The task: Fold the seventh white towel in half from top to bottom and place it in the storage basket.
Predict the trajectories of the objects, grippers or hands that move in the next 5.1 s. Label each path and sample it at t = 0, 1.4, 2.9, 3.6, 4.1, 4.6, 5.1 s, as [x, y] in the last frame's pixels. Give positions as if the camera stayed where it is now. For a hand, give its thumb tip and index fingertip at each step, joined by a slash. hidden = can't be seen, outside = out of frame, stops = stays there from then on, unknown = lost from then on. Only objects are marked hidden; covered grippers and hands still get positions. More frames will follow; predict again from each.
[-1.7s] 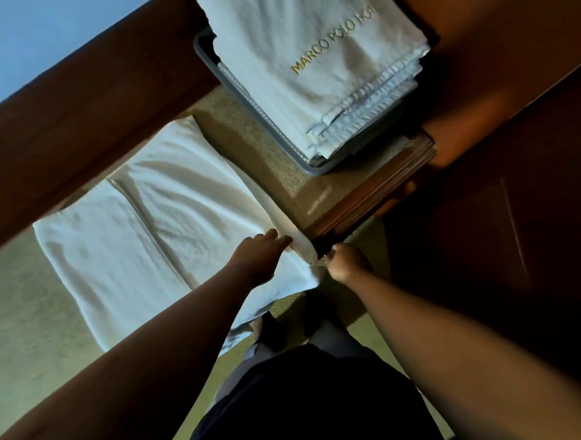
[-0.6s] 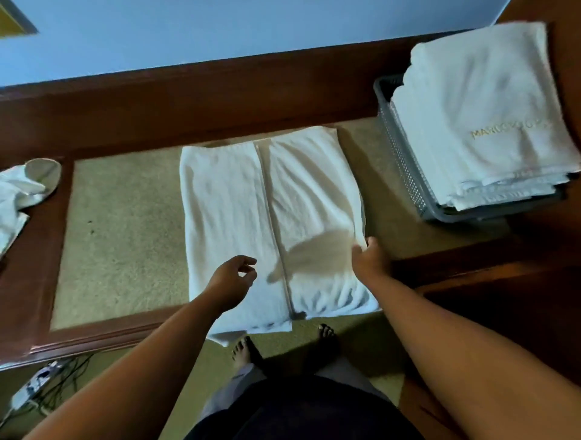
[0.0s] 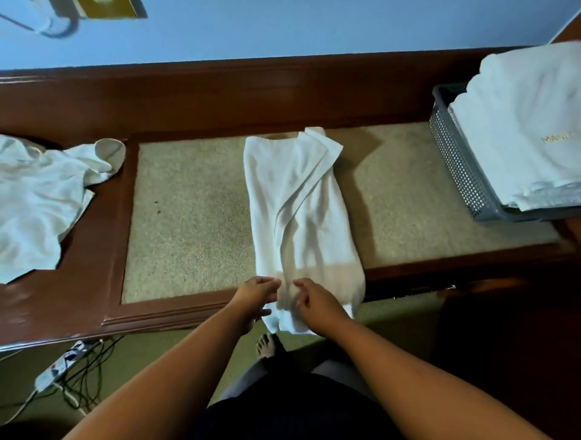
white towel with gold hotel lettering: [301, 229] [298, 228] [298, 210] [296, 210] [297, 219] stops
left hand: [279, 282]/[278, 286] [257, 289]/[259, 289] [255, 147]/[255, 151] [279, 219]/[269, 223] [273, 289]/[279, 282] [277, 323]/[282, 317] [290, 308]/[267, 315]
right hand: [301, 296]/[296, 282] [311, 306]/[305, 291] [303, 181]/[292, 158] [309, 221]/[302, 201] [321, 280]/[313, 254] [317, 304]/[309, 269] [338, 305]/[352, 306]

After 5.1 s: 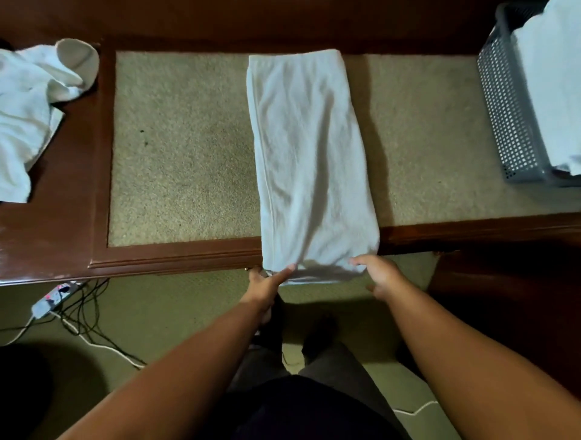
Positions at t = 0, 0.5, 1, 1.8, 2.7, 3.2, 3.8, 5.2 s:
white towel with gold hotel lettering: [312, 168] [328, 226] [364, 321] [418, 380] [334, 165] [322, 156] [333, 69] [298, 133]
left hand: [298, 264]/[271, 268] [295, 320]/[285, 317] [323, 418]/[320, 417] [333, 427]/[332, 392] [260, 98]/[267, 121] [257, 117]/[254, 137] [288, 36]/[281, 39] [263, 176]/[249, 185]
right hand: [347, 263]/[360, 264] [357, 301]/[362, 304] [402, 376]/[401, 367] [455, 362]/[453, 325] [372, 101]/[376, 115] [350, 113]/[366, 123] [371, 49]/[372, 48] [327, 186]/[342, 186]

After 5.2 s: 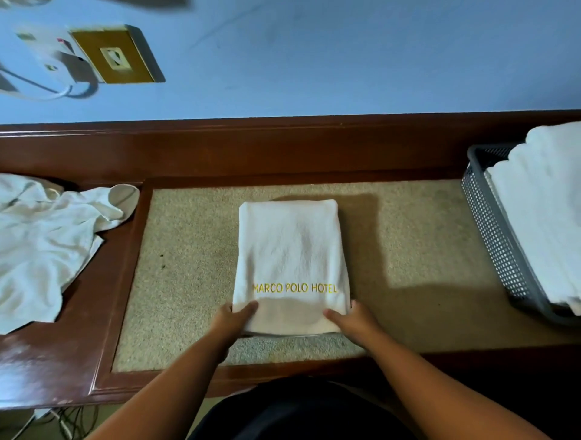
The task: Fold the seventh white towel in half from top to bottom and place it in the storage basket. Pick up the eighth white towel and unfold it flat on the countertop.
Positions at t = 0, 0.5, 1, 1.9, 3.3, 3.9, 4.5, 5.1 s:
white towel with gold hotel lettering: [290, 268] [334, 275] outside outside outside stops
left hand: [259, 303]/[248, 309] [292, 291]/[299, 275] outside outside [516, 305]/[461, 249] outside outside outside
right hand: [321, 312]/[338, 308] [392, 281]/[382, 276] outside outside outside outside outside outside

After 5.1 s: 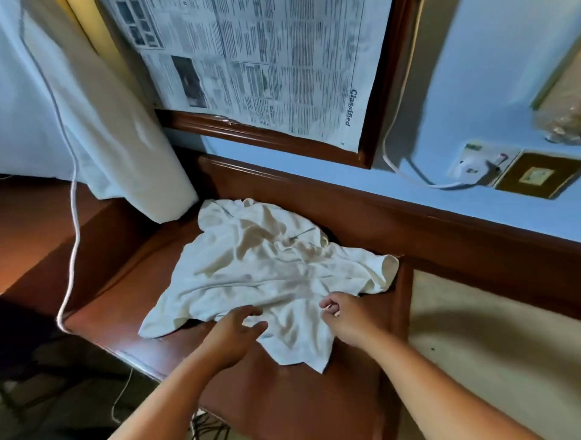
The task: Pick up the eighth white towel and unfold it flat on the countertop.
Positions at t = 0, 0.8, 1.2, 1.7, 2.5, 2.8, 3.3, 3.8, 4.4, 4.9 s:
white towel with small dark label: [268, 277] [268, 283] [265, 281] [291, 318] [355, 306] hidden hidden hidden outside outside
left hand: [266, 320]/[263, 310] [227, 267]/[229, 241] [251, 302]/[264, 288] [299, 401]/[300, 382] [235, 215]/[236, 201] unknown
right hand: [324, 311]/[320, 308] [273, 251]/[273, 257] [311, 265]/[337, 288] [396, 435]/[405, 387] outside unknown

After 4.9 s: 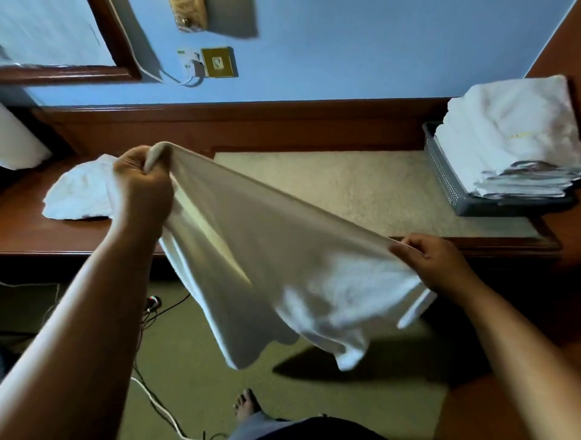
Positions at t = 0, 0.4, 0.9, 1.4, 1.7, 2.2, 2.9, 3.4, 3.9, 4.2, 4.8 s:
white towel with small dark label: [281, 263] [337, 281] [324, 273] [302, 258] [277, 227] [352, 229] [413, 252] [406, 263] [404, 252] [390, 260] [406, 259]
left hand: [162, 147]/[167, 173] [350, 242]/[345, 232] [277, 176]/[284, 184] [319, 182]/[322, 185] [313, 128]/[317, 140] [310, 191]/[310, 201] [366, 247]/[371, 245] [436, 186]/[429, 188] [368, 166]/[374, 182] [384, 168]/[393, 184] [408, 175]/[421, 178]
right hand: [387, 245]/[409, 261] [346, 203]/[344, 215] [414, 255]/[419, 267] [352, 198]/[364, 192] [287, 180]/[293, 185] [425, 157]/[425, 170] [464, 183]/[462, 182] [406, 224]/[413, 196] [459, 203]/[456, 203] [448, 197]/[448, 189] [438, 177]/[439, 161]

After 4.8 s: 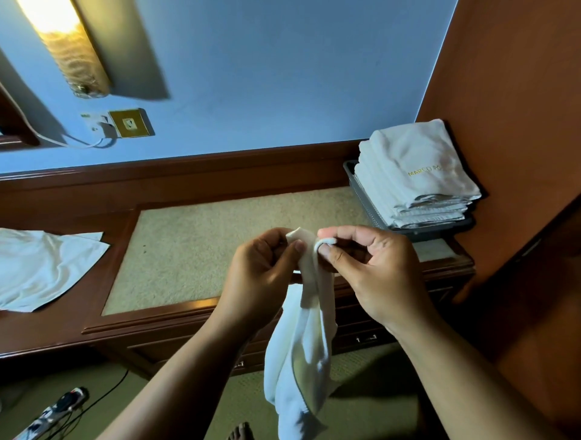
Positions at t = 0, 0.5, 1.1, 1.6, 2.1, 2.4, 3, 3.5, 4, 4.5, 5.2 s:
white towel with small dark label: [302, 340] [314, 328] [305, 345] [321, 310] [341, 322] [340, 331] [344, 337] [327, 327] [310, 288] [319, 299] [318, 289]
left hand: [297, 245]/[309, 246] [306, 250]/[315, 253] [308, 233]/[309, 198] [313, 227]/[320, 214] [311, 221]/[323, 221] [332, 252]/[337, 243] [337, 267]/[338, 266] [304, 248]/[315, 246] [334, 191]/[348, 192] [324, 197]/[338, 195] [260, 191]/[274, 190]
right hand: [321, 246]/[319, 231] [309, 241]/[306, 231] [302, 290]/[333, 277] [351, 249]/[356, 242] [327, 254]/[343, 248] [341, 256]/[356, 254] [345, 239]/[353, 260] [337, 292]/[357, 297] [320, 281]/[332, 260] [329, 237]/[328, 231] [376, 305]/[390, 314]

